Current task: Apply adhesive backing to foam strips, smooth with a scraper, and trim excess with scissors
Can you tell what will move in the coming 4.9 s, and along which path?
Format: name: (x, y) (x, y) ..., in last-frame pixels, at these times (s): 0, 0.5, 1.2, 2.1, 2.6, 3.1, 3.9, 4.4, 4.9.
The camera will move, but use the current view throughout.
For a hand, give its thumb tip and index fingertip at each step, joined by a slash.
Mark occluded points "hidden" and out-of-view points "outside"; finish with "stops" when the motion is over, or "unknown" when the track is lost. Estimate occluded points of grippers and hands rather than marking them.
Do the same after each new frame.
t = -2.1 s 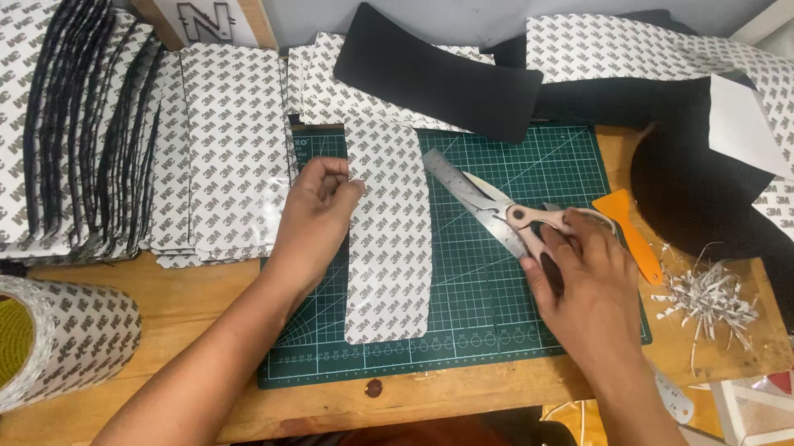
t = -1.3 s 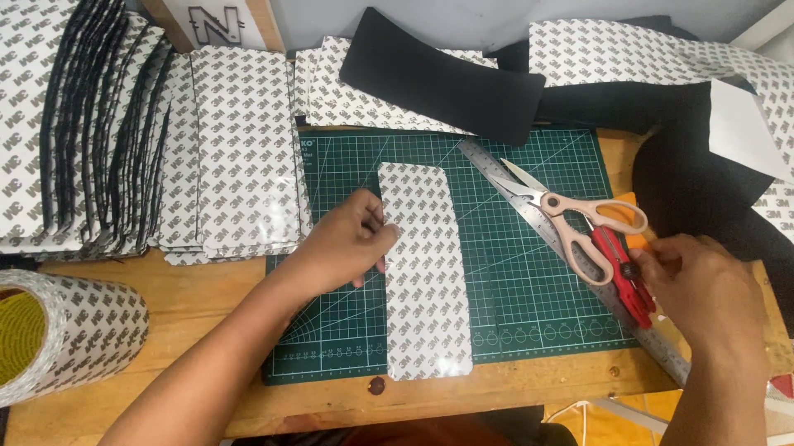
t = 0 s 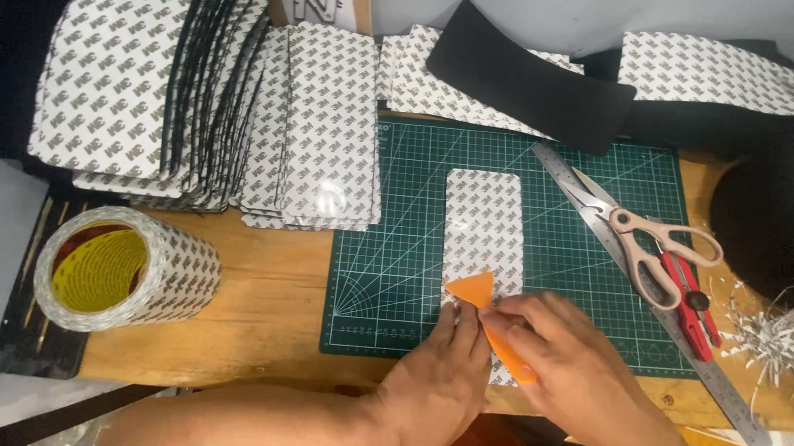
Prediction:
black foam strip with white patterned backing: (485, 263) (485, 263) (485, 263) (485, 263) (485, 263) (485, 263) (485, 263) (490, 281) (516, 294)
orange plastic scraper: (489, 320) (478, 311) (457, 247) (449, 221) (461, 237) (555, 199) (583, 179) (598, 208) (598, 208)
left hand: (493, 399)/(488, 327) (508, 439)/(488, 335) (515, 427)/(492, 333) (517, 421)/(493, 333) (525, 424)/(493, 334) (507, 366)/(501, 309) (428, 195)/(432, 189) (450, 197)/(452, 189) (487, 197)/(495, 181)
right hand: (514, 353)/(488, 319) (504, 339)/(472, 294) (503, 264)/(458, 230) (485, 237)/(450, 206) (492, 255)/(454, 222) (540, 183)/(524, 205) (504, 221)/(521, 177) (488, 230)/(503, 190) (508, 239)/(520, 192)

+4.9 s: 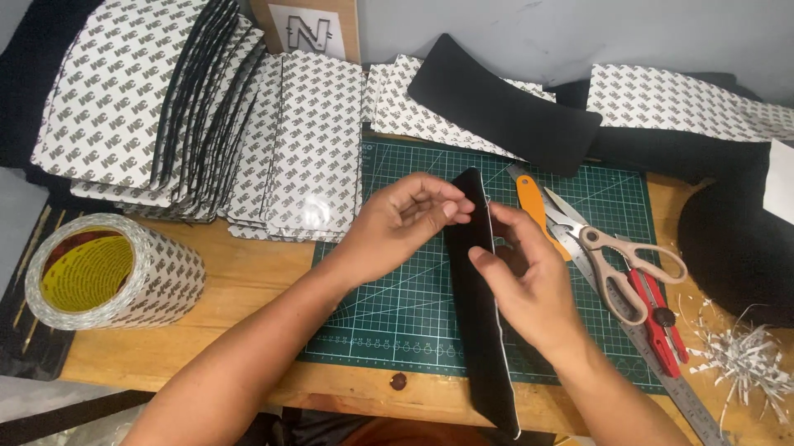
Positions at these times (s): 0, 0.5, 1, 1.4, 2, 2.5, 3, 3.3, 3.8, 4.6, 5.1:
black foam strip with white patterned backing: (480, 304) (459, 281) (452, 284) (446, 292) (438, 294) (436, 292) (433, 291) (436, 293) (436, 299) stops
scissors with beige handles: (592, 238) (592, 238) (592, 238) (590, 240) (602, 234) (628, 243) (536, 266) (519, 272) (494, 269) (489, 257) (488, 256)
left hand: (453, 211)/(463, 197) (448, 196)/(443, 189) (437, 197)/(442, 191) (442, 200)/(442, 199) (441, 198)/(438, 196) (444, 199)/(443, 199) (439, 197)/(439, 194) (442, 198)/(445, 194) (446, 202)/(445, 201) stops
right hand: (476, 252)/(489, 208) (472, 242)/(476, 202) (643, 250)/(643, 232) (594, 292)/(622, 247) (607, 275)/(635, 237) (658, 304)/(637, 256) (536, 335)/(524, 268) (523, 334)/(504, 273) (485, 341)/(478, 283) (480, 327)/(473, 266) (476, 326)/(473, 267)

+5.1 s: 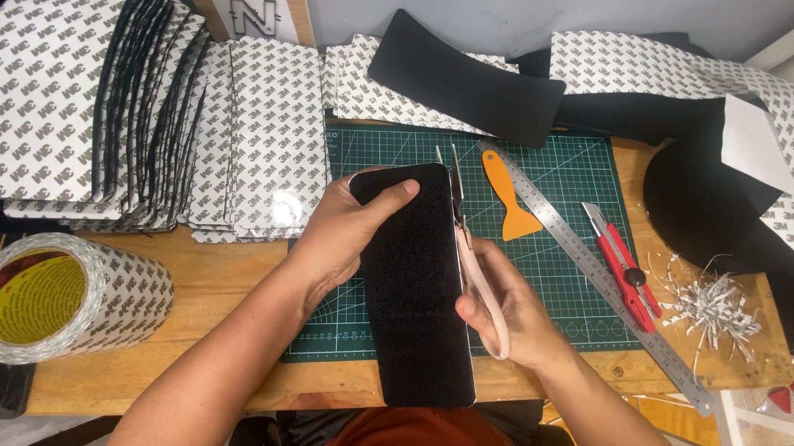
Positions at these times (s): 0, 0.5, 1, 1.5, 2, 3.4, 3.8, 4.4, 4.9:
left hand: (416, 185)/(414, 185) (412, 181)/(407, 183) (409, 180)/(402, 180) (416, 186)/(415, 184) (416, 184)/(414, 183) (407, 179)/(400, 175) (408, 178)/(401, 180) stops
right hand: (456, 307)/(449, 248) (470, 288)/(459, 249) (462, 311)/(454, 256) (455, 306)/(450, 257) (459, 284)/(458, 249) (459, 310)/(457, 261) (459, 305)/(460, 254) stops

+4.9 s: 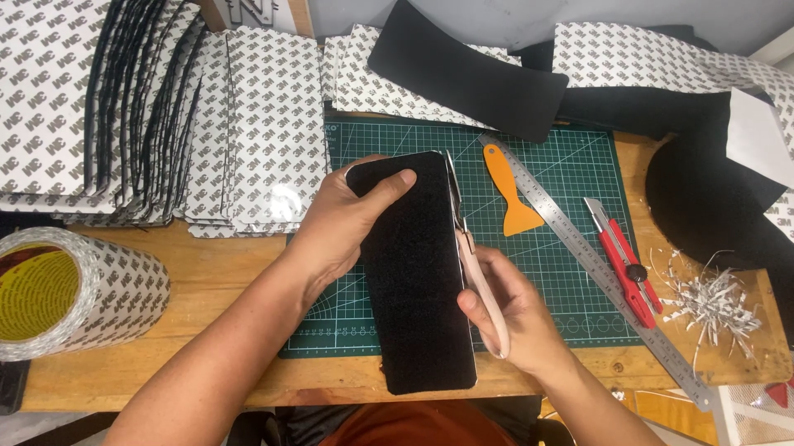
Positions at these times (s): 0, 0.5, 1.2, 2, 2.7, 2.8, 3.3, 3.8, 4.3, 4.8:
scissors with beige handles: (464, 240) (465, 243) (465, 244) (489, 232) (583, 223) (593, 222) (533, 232) (491, 240) (497, 238) (501, 238)
left hand: (413, 175)/(406, 175) (413, 176)/(404, 179) (415, 179)/(410, 177) (413, 176)/(408, 175) (404, 172)/(401, 167) (406, 173)/(403, 169) (443, 221)/(447, 189) (454, 234)/(446, 236) (442, 225)/(433, 236) (437, 226)/(438, 240)
right hand: (461, 298)/(457, 257) (463, 296)/(454, 265) (474, 296)/(448, 269) (499, 284)/(473, 241) (576, 268)/(599, 223) (582, 270)/(610, 220) (525, 262)/(564, 214) (511, 268)/(514, 222) (524, 257)/(521, 217) (529, 259)/(525, 216)

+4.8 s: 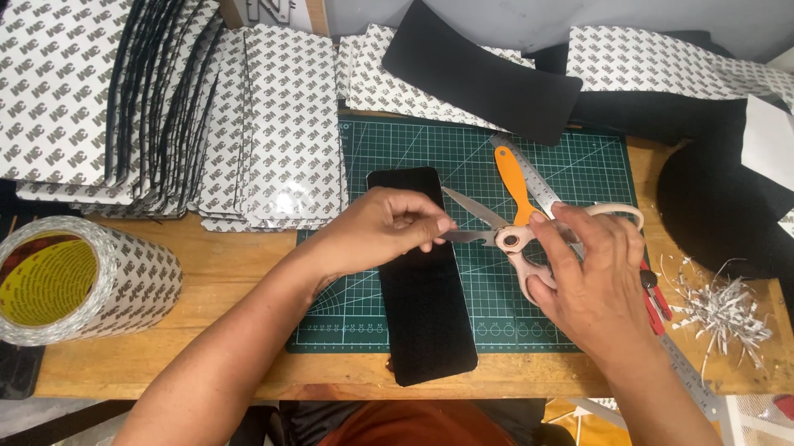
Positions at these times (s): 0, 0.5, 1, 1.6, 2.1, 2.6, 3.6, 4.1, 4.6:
black foam strip with white patterned backing: (422, 278) (422, 278) (422, 278) (422, 278) (422, 278) (422, 278) (425, 282) (439, 279) (440, 276)
scissors with beige handles: (511, 239) (514, 254) (515, 266) (576, 263) (595, 225) (603, 218) (585, 211) (535, 213) (537, 206)
left hand: (448, 224)/(448, 239) (446, 260)/(439, 263) (448, 274)/(436, 280) (446, 215)/(446, 227) (477, 325)/(486, 320) (497, 423)/(479, 428) (432, 200)/(427, 172) (437, 187)/(443, 176) (440, 186)/(449, 174)
right hand: (539, 261)/(536, 218) (540, 265)/(537, 229) (547, 277)/(532, 235) (608, 318)/(534, 272) (579, 284)/(569, 243) (609, 260)/(605, 223) (563, 285)/(570, 225) (549, 263)/(541, 214) (534, 240)/(536, 219)

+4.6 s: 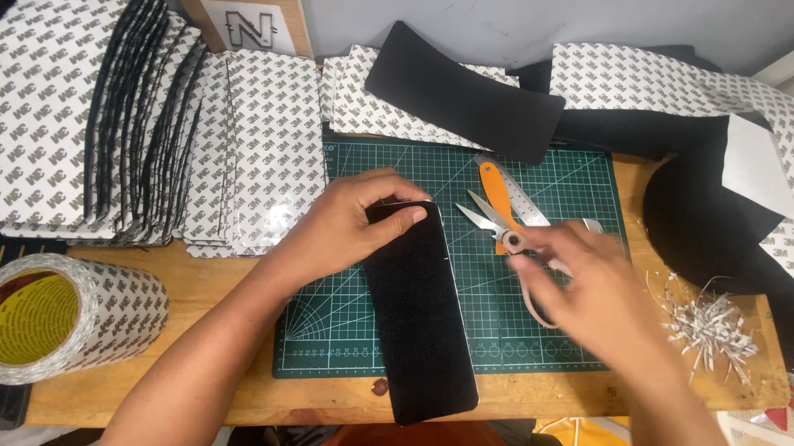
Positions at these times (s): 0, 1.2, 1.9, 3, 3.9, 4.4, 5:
black foam strip with white patterned backing: (419, 311) (433, 323) (433, 287) (436, 290) (428, 305) (426, 301) (420, 249)
left hand: (421, 215)/(430, 202) (437, 234)/(449, 215) (440, 212)/(441, 200) (432, 208)/(423, 224) (432, 210)/(424, 231) (432, 215)/(435, 213) (399, 169)/(400, 161)
right hand: (518, 265)/(521, 240) (456, 268)/(457, 234) (552, 210)/(540, 212) (581, 278)/(596, 244) (452, 246)/(477, 237) (532, 212)/(535, 196) (469, 271)/(460, 238)

